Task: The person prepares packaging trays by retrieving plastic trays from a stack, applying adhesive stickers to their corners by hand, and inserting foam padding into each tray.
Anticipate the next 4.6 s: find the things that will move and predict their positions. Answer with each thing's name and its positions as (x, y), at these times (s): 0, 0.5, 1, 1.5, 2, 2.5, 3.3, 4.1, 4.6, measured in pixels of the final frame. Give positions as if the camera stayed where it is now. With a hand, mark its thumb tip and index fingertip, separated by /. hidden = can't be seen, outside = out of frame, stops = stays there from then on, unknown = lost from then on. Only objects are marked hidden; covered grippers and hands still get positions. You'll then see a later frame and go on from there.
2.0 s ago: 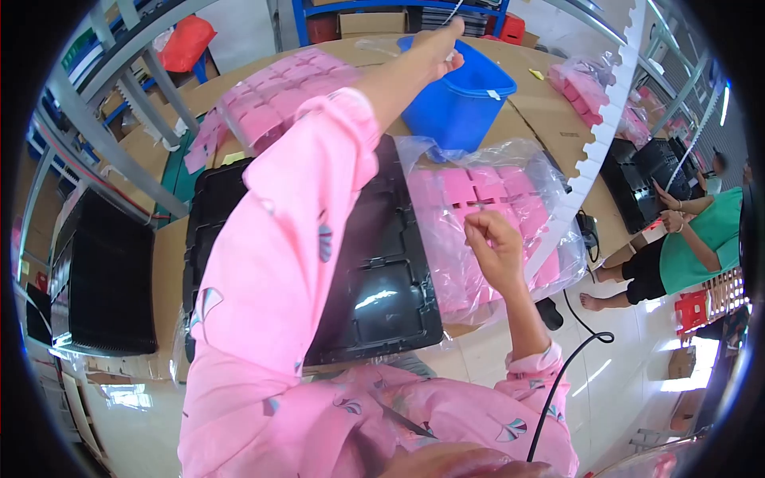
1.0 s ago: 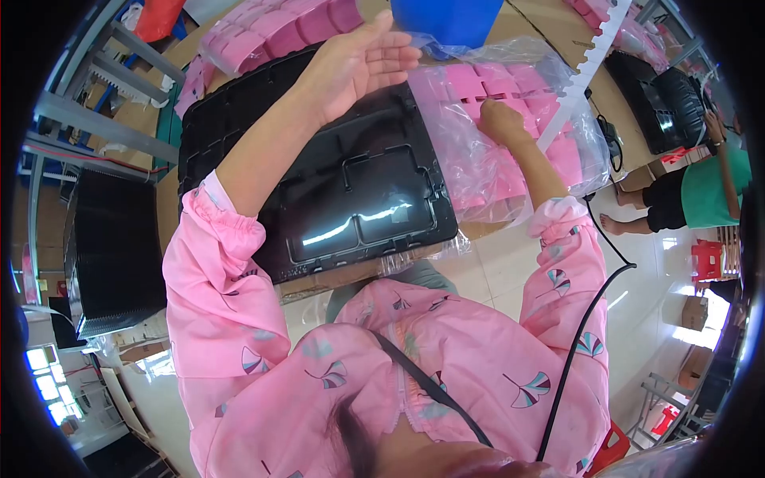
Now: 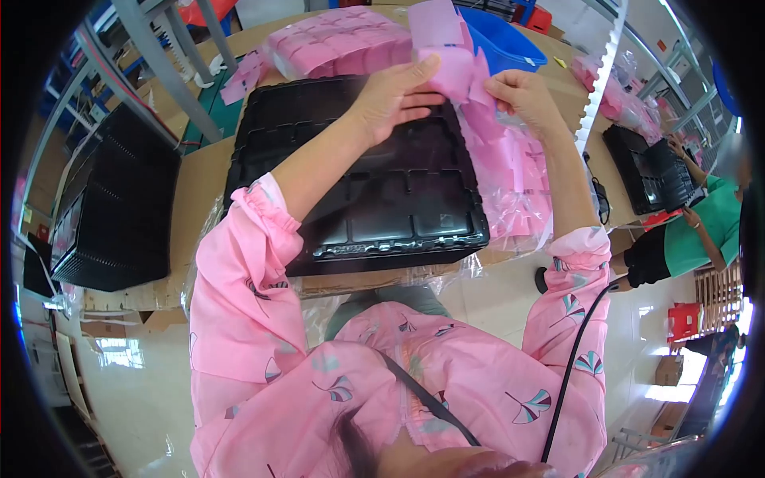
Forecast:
pink foam sheet with cross cutouts: (464, 81) (383, 91) (338, 121) (332, 134) (329, 155) (323, 165) (312, 170) (320, 161) (339, 156)
left hand: (434, 60)/(437, 71) (368, 86)/(356, 66) (287, 122)/(283, 107) (268, 156)/(268, 139) (263, 188)/(258, 163) (257, 193)/(253, 170) (247, 191)/(233, 174) (300, 126)/(284, 113) (309, 117)/(285, 93)
right hand: (484, 82)/(486, 89) (417, 42)/(423, 52) (446, 173)/(446, 122) (455, 170)/(443, 152) (456, 201)/(440, 184) (447, 204)/(437, 192) (436, 223)/(434, 187) (387, 113)/(404, 98) (386, 103)/(411, 87)

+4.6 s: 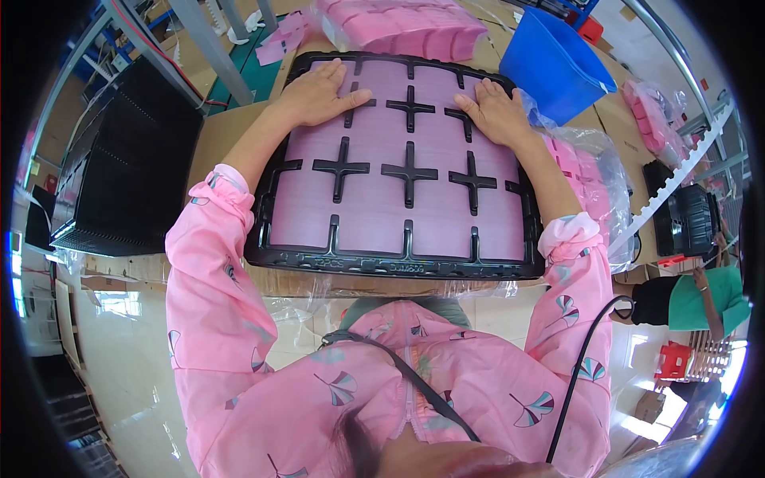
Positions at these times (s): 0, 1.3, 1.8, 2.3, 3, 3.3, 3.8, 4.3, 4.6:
pink foam sheet with cross cutouts: (404, 155) (395, 154) (397, 156) (392, 159) (412, 184) (410, 179) (398, 179) (378, 167) (379, 167)
left hand: (367, 98)/(338, 64) (369, 108)/(339, 67) (366, 111)/(325, 76) (347, 131)/(327, 92) (324, 321)/(302, 235) (334, 319)/(311, 233) (327, 321)/(313, 239) (300, 314)/(293, 231) (298, 310)/(282, 229)
right hand: (456, 99)/(480, 85) (454, 104)/(476, 84) (457, 106)/(486, 91) (488, 144)/(496, 121) (495, 308)/(512, 253) (480, 300)/(491, 252) (499, 289)/(497, 255) (509, 285)/(504, 253) (510, 284)/(505, 252)

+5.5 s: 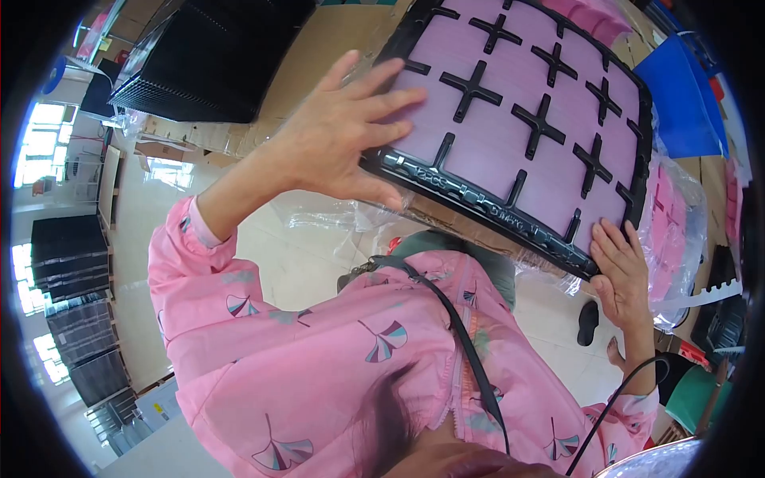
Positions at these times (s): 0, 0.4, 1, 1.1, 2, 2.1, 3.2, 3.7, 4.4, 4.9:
black plastic tray: (521, 105) (521, 105) (521, 105) (521, 105) (117, 30) (118, 32) (118, 40) (141, 35) stops
long white sticker strip: (705, 295) (705, 295) (705, 295) (705, 295) (705, 295) (705, 295) (705, 295) (705, 295) (712, 249) (678, 178)
left hand: (392, 213)/(394, 126) (383, 210)/(373, 123) (446, 233)/(457, 171) (471, 232)/(488, 183) unknown
right hand: (592, 277)/(597, 245) (588, 288)/(603, 250) (593, 285)/(608, 269) (600, 289)/(614, 276) (620, 254)/(638, 229) (612, 250)/(627, 227) (588, 248)/(596, 235) (656, 289)/(681, 283) (659, 279)/(671, 267) (584, 257)/(605, 235)

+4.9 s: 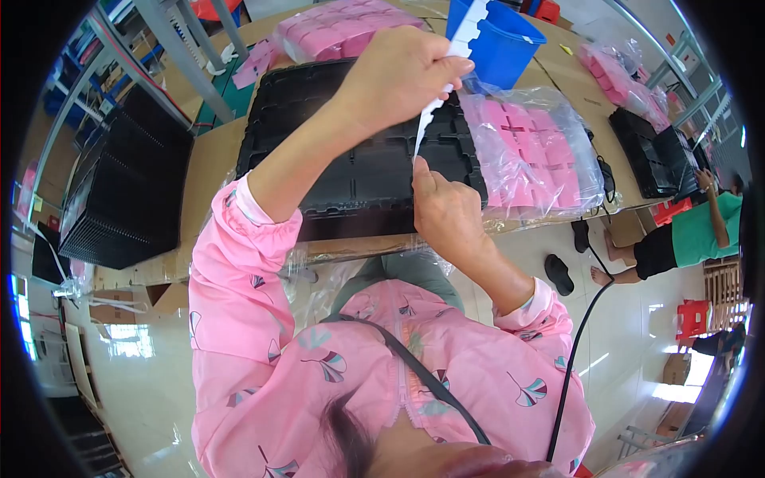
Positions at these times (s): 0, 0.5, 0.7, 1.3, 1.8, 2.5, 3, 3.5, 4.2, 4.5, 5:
long white sticker strip: (445, 84) (403, 118) (415, 111) (433, 103) (440, 96) (408, 130) (405, 127) (413, 121) (408, 110) (396, 107) (402, 135)
small white sticker: hidden hidden hidden hidden (432, 119) (447, 177) (442, 179) (436, 176) (436, 176) (436, 176) hidden
small white sticker: hidden hidden hidden hidden hidden hidden hidden hidden (403, 140) (426, 107) (258, 188)
left hand: (469, 71)/(454, 76) (434, 92)/(438, 105) (446, 100)/(435, 107) (456, 99)/(448, 103) (460, 96)/(453, 106) (432, 115)/(421, 125) (426, 109)/(415, 122) (435, 111)/(426, 115) (429, 109)/(419, 115) (419, 104)/(415, 110) (440, 168)/(435, 167)
right hand: (422, 189)/(419, 162) (429, 156)/(444, 127) (437, 136)/(449, 113) (432, 132)/(443, 115) (442, 124)/(443, 118) (452, 170)/(453, 169) (446, 169)/(443, 165) (422, 158)/(426, 136) (413, 143)/(414, 140) (429, 115)/(433, 111) (262, 181)/(267, 177)

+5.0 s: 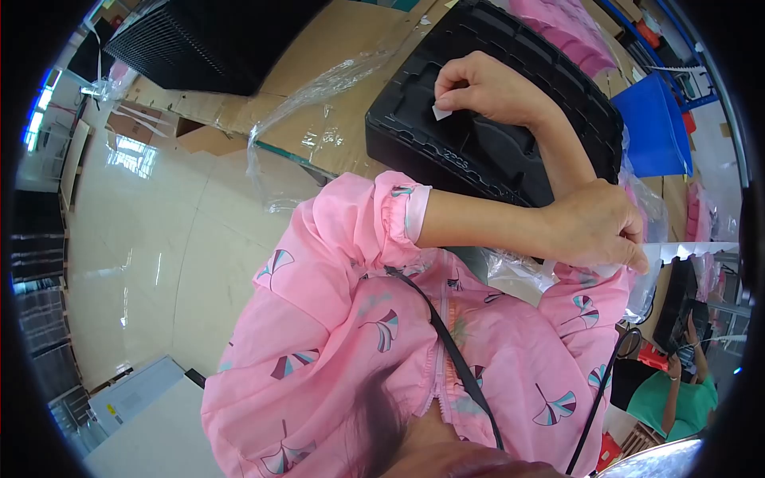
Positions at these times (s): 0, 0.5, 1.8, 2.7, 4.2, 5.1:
long white sticker strip: (663, 251) (660, 244) (685, 251) (675, 205) (701, 144) (675, 176)
small white sticker: hidden hidden (626, 230) (630, 210) hidden (610, 118)
left hand: (640, 273)/(627, 257) (635, 266)/(621, 252) (652, 214)/(637, 205) (647, 175)/(632, 174) (638, 133)/(622, 136) (642, 131)/(621, 138)
right hand: (444, 104)/(449, 104) (433, 111)/(439, 105) (610, 225)/(625, 224) (625, 206)/(632, 209) (609, 114)/(607, 111) (600, 179)/(618, 174)

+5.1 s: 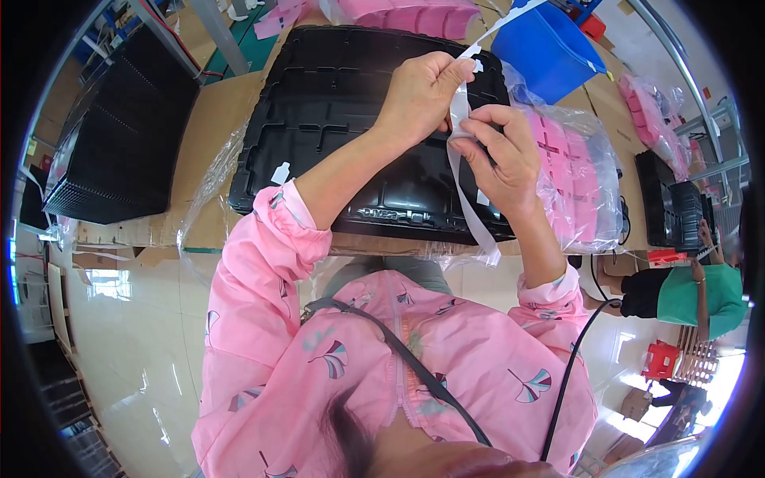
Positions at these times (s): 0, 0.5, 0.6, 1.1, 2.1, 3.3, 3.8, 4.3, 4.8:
long white sticker strip: (460, 102) (449, 81) (429, 94) outside stops
small white sticker: (458, 131) (412, 116) (363, 46) (308, 39) (296, 45) (284, 59) hidden hidden hidden
left hand: (477, 63)/(468, 84) (485, 90)/(474, 106) (474, 112)/(459, 107) (285, 100)/(284, 89) (289, 114)/(285, 102) (281, 161)/(279, 160) (279, 167)/(274, 168) (280, 163)/(276, 164) (280, 171)/(274, 168)
right hand: (459, 143)/(470, 127) (460, 110)/(472, 102) (435, 45)/(439, 39) (319, 36)/(318, 35) (310, 43)/(310, 39) (464, 142)/(461, 132) stops

